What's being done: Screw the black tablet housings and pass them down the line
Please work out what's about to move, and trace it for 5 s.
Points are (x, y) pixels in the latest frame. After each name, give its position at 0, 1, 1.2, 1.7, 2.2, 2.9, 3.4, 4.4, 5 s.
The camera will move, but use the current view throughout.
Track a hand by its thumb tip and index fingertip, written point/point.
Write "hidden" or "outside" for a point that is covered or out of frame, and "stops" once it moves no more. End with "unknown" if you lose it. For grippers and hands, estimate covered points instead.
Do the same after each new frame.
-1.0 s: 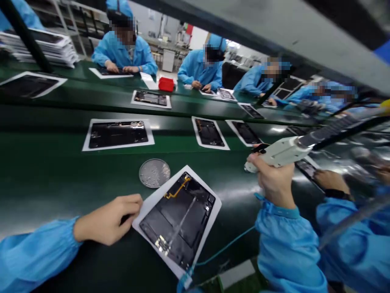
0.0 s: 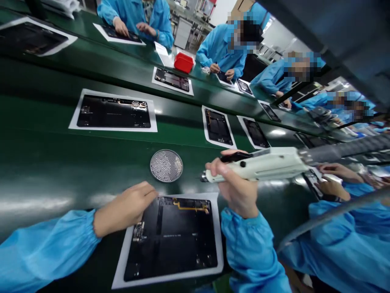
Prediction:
white electric screwdriver: (259, 166) (216, 162) (219, 162) (246, 187) (250, 190) (257, 188) (260, 189) (262, 163) (286, 183)
black tablet housing on white sheet: (172, 237) (183, 230) (186, 230) (193, 233) (199, 231) (206, 229) (212, 226) (226, 222) (233, 221)
left hand: (142, 198)/(155, 200) (172, 203)/(173, 208) (175, 202)/(175, 206) (186, 198)/(186, 201) (199, 199)/(196, 201) (206, 202)/(202, 203) (211, 205)/(211, 199) (228, 210)/(224, 196) (233, 205)/(229, 195)
right hand: (220, 166)/(227, 157) (193, 165)/(195, 159) (199, 165)/(200, 157) (215, 186)/(216, 178) (219, 189)/(219, 181) (226, 189)/(227, 183) (232, 188)/(234, 182) (235, 164)/(238, 160) (255, 186)/(256, 177)

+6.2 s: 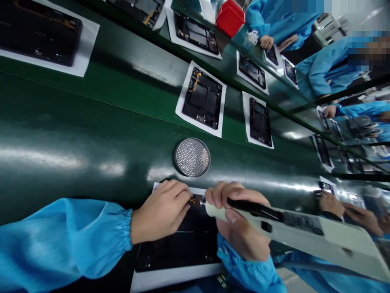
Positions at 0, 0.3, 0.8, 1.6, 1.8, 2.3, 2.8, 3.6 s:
white electric screwdriver: (289, 230) (295, 233) (294, 233) (292, 232) (292, 232) (289, 232) (286, 230) (262, 204)
black tablet housing on white sheet: (179, 234) (182, 232) (182, 232) (182, 231) (182, 230) (182, 229) (182, 228) (180, 225)
left hand: (188, 203)/(191, 201) (193, 203)/(192, 208) (195, 205)/(192, 208) (193, 203)/(191, 207) (193, 203)/(192, 207) (194, 203)/(192, 209) (194, 202)/(191, 209) (186, 199)/(185, 195)
right hand: (227, 210)/(233, 198) (232, 218)/(239, 204) (232, 218)/(238, 204) (233, 218)/(239, 203) (233, 218)/(239, 203) (233, 216)/(240, 203) (235, 217)/(239, 203) (216, 192)/(219, 183)

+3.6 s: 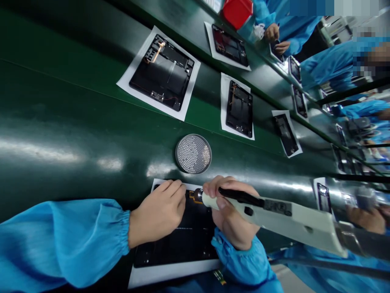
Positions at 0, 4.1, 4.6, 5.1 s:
white electric screwdriver: (274, 216) hidden (363, 184) (287, 164)
black tablet housing on white sheet: (177, 230) (89, 28) stops
black tablet housing on white sheet: (161, 73) (272, 253) (235, 227) (221, 208)
left hand: (184, 202)/(184, 197) outside/(243, 292) (213, 204)/(219, 201) (214, 182)/(213, 185)

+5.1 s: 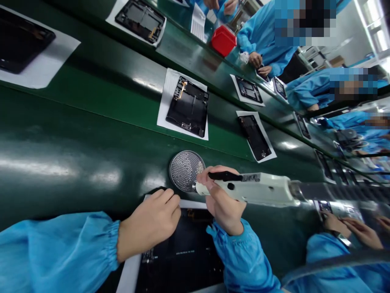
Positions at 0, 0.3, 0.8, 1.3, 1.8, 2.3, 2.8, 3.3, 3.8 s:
white electric screwdriver: (249, 188) (257, 191) (377, 280) (360, 270) (336, 253) (354, 249) (335, 210) (338, 210) (389, 240)
black tablet housing on white sheet: (180, 251) (185, 250) (202, 261) (213, 261) (219, 257) (228, 256) (234, 251) (242, 250) (249, 251)
left hand: (173, 209)/(172, 213) (180, 210)/(179, 215) (221, 227)/(220, 225) (240, 237)/(234, 233) (246, 238)/(237, 233) (255, 236)/(249, 227) (259, 231)/(255, 220) (269, 231)/(263, 220) (274, 230)/(268, 223)
right hand: (207, 180)/(212, 173) (215, 184)/(221, 178) (294, 244)/(309, 239) (297, 245)/(298, 236) (283, 233)/(290, 229) (300, 230)/(310, 226) (291, 199)/(295, 195) (297, 200)/(300, 196) (338, 225)/(348, 220)

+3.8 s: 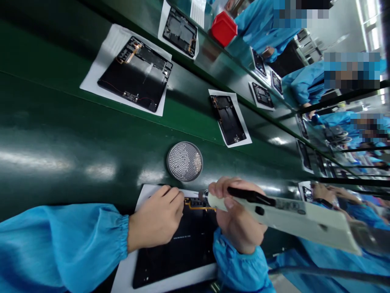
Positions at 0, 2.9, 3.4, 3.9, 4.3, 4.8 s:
white electric screwdriver: (280, 215) hidden hidden outside outside (301, 167)
black tablet housing on white sheet: (175, 240) (133, 83) stops
black tablet housing on white sheet: (135, 73) (116, 33) outside (177, 220) (205, 225) (207, 220)
left hand: (182, 213)/(182, 204) outside unknown

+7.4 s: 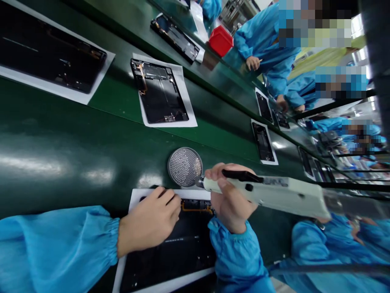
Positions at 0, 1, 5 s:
white electric screwdriver: (268, 193) (298, 201) hidden
black tablet housing on white sheet: (169, 242) (202, 236) outside
black tablet housing on white sheet: (161, 92) (161, 92) (166, 209)
left hand: (180, 213)/(178, 205) (205, 211)/(201, 207) unknown
right hand: (222, 179)/(230, 173) (251, 190)/(260, 182) unknown

